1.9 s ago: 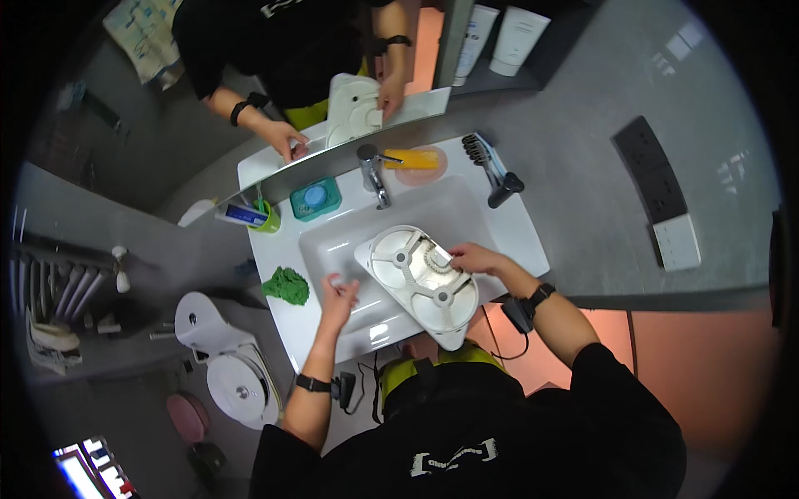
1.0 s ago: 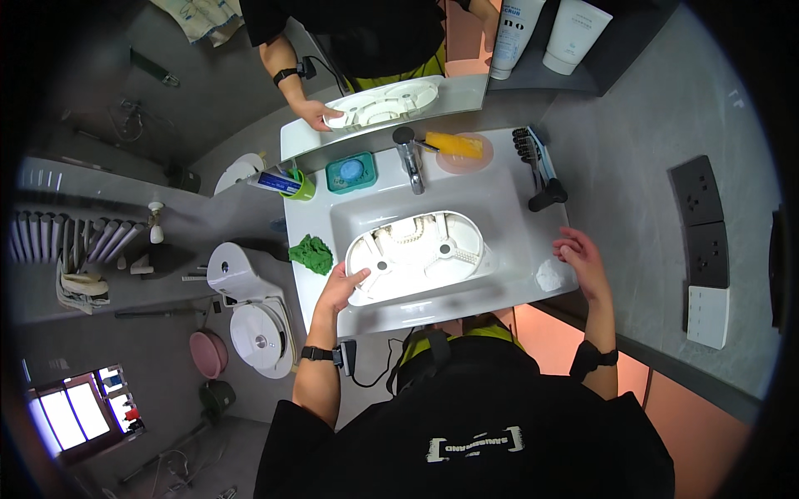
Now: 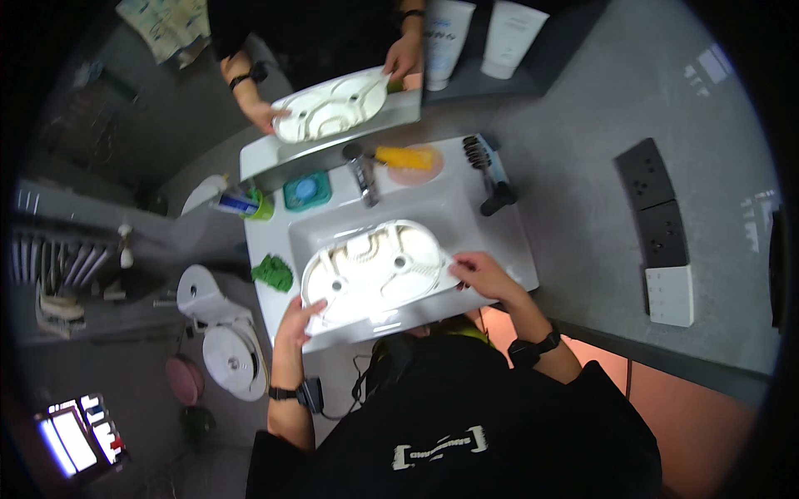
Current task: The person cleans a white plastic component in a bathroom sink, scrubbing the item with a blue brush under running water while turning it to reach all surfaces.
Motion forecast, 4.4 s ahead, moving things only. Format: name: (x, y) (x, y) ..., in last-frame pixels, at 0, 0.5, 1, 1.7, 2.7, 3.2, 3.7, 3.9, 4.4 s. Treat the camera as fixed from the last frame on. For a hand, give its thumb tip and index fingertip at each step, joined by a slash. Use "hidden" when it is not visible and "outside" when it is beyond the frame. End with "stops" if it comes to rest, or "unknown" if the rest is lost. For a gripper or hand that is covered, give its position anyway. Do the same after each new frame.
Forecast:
white plastic tray: (375, 272) (384, 277) (377, 277) (374, 287) (406, 268) (410, 256) (429, 265) (434, 261) (431, 255)
light blue scrub brush: (492, 162) (492, 162) (492, 162) (487, 167) (481, 236) (454, 263) (391, 270) (395, 257) (391, 260)
left hand: (309, 312)/(306, 300) (332, 312)/(328, 305) (329, 312)/(328, 306) (324, 320)/(320, 315) (357, 292)/(356, 287) (367, 278)/(366, 277) (374, 292)/(367, 281) stops
right hand: (438, 281)/(434, 279) (371, 186)/(368, 190) (371, 162)/(369, 167) (465, 182)/(463, 189) (476, 294)/(475, 275) (450, 295)/(452, 292) (393, 287)/(394, 279) (397, 278)/(397, 270) (396, 279)/(392, 273)

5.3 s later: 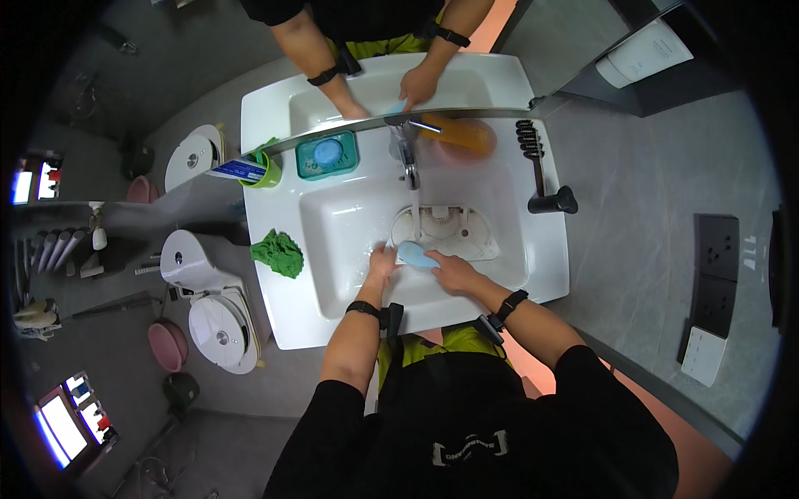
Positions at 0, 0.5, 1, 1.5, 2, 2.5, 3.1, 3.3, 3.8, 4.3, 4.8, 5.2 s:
white plastic tray: (443, 235) (434, 235) (436, 234) (436, 234) (417, 248) (420, 249) (424, 252) (422, 253) (425, 254) stops
light blue scrub brush: (418, 257) (412, 255) (411, 257) (414, 259) (431, 247) (418, 247) (431, 249) (419, 234) (445, 235) (452, 236) (437, 249) (442, 251)
left hand: (381, 259)/(380, 256) (374, 265)/(370, 266) (374, 264)/(372, 265) (373, 266)/(370, 266) (370, 277)/(361, 277) (376, 275)/(362, 276) (377, 276)/(362, 275) (376, 276)/(362, 275) (377, 277)/(363, 278) (379, 275)/(365, 276) stops
right hand: (426, 283)/(420, 266) (417, 272)/(419, 267) (414, 277)/(420, 273) (418, 278)/(423, 275) (434, 267)/(439, 262) (418, 266)/(424, 264) (428, 265)/(434, 264) (423, 257)/(429, 254) (445, 259)/(452, 257) (438, 265)/(449, 268) (435, 269)/(444, 279) (442, 268)/(449, 269)

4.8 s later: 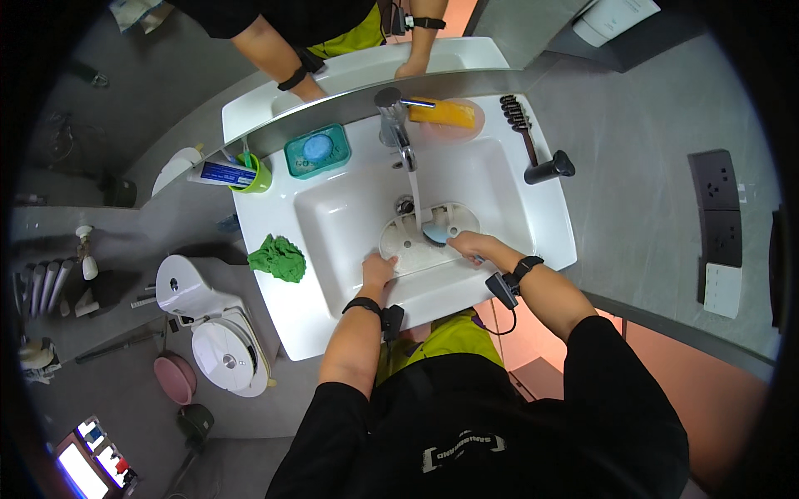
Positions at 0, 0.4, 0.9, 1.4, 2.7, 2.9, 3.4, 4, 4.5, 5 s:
white plastic tray: (429, 238) (429, 237) (426, 244) (397, 248) (396, 250) (397, 247) (395, 245) (396, 243) stops
light blue scrub brush: (437, 233) (442, 234) (450, 235) (449, 224) (431, 232) (440, 242) (447, 238) (419, 258) (416, 256) (421, 252)
left hand: (383, 266)/(370, 272) (381, 264)/(371, 273) (381, 272)/(364, 277) (360, 281)/(333, 266) (381, 287)/(373, 240) stops
right hand: (438, 253)/(448, 262) (445, 251)/(452, 252) (455, 247)/(458, 245) (453, 246)/(459, 244) (429, 254)/(436, 255) (438, 263)/(449, 267) (452, 256)/(457, 254) (427, 269)/(429, 265) (426, 270)/(431, 269) (433, 260)/(437, 257)

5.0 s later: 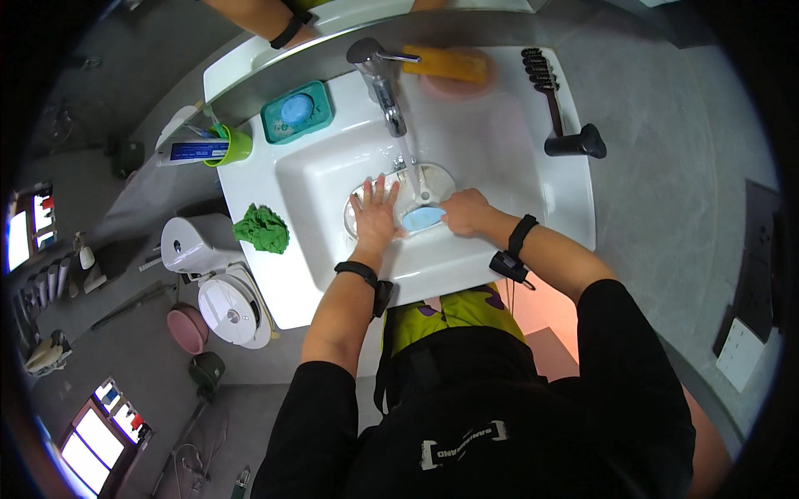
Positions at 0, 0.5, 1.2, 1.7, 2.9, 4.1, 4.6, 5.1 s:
white plastic tray: (399, 202) (401, 202) (402, 201) hidden (416, 197) stops
light blue scrub brush: (424, 217) (453, 208) (456, 200) (449, 184) (456, 169) (480, 187) (453, 195) (383, 205)
right hand: (436, 228)/(442, 223) (457, 225)/(466, 225) (470, 216)/(474, 214) (465, 209)/(448, 191) (463, 188)/(458, 183) (471, 210)/(472, 195) (456, 219)/(454, 204) (394, 232)/(382, 213)

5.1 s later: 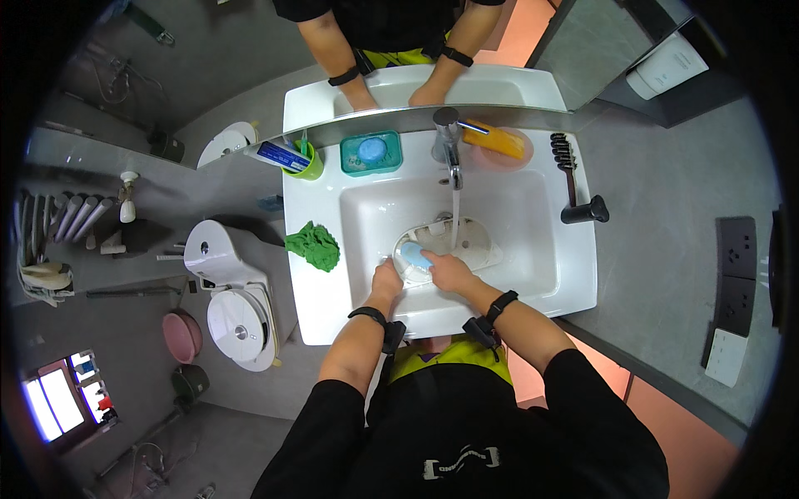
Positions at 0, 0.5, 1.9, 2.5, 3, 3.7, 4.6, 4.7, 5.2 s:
light blue scrub brush: (417, 256) (432, 263) (409, 260) (411, 268) (410, 265) (422, 268) stops
right hand: (424, 280)/(415, 263) (435, 283)/(434, 265) (393, 278)/(400, 262) (415, 280)/(406, 270) (410, 282)/(404, 274) (429, 272)/(412, 278) (441, 284)/(420, 279) (446, 284)/(424, 278) (437, 288)/(420, 277)

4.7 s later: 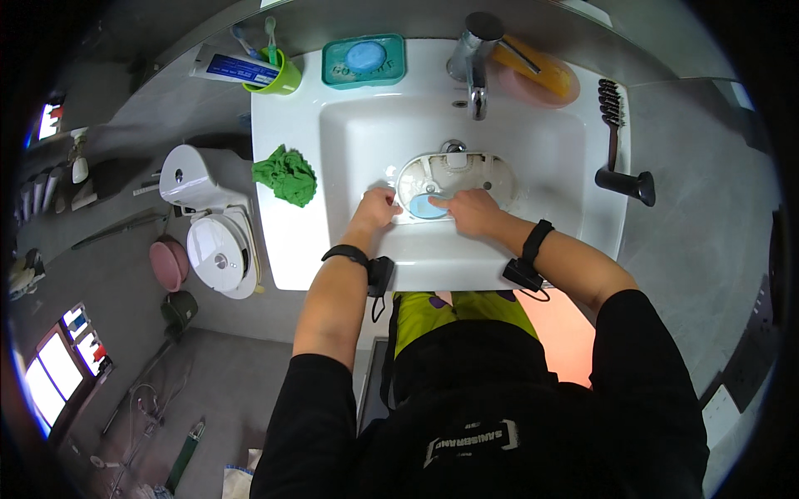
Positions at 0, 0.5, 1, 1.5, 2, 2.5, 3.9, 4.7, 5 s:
white plastic tray: (454, 186) (458, 188) (460, 189) (465, 190) (465, 191) (471, 194) (470, 195) (467, 193) (474, 194)
light blue scrub brush: (428, 206) (425, 206) (416, 191) (428, 172) (430, 176) (429, 196) (449, 172) (463, 185) (493, 198)
right hand: (450, 225)/(424, 214) (438, 229)/(419, 212) (423, 223)/(409, 198) (430, 202)/(421, 183) (434, 193)/(432, 191) (436, 218)/(432, 213) (459, 204)/(437, 182) (463, 215)/(448, 188) (487, 217)/(474, 194)

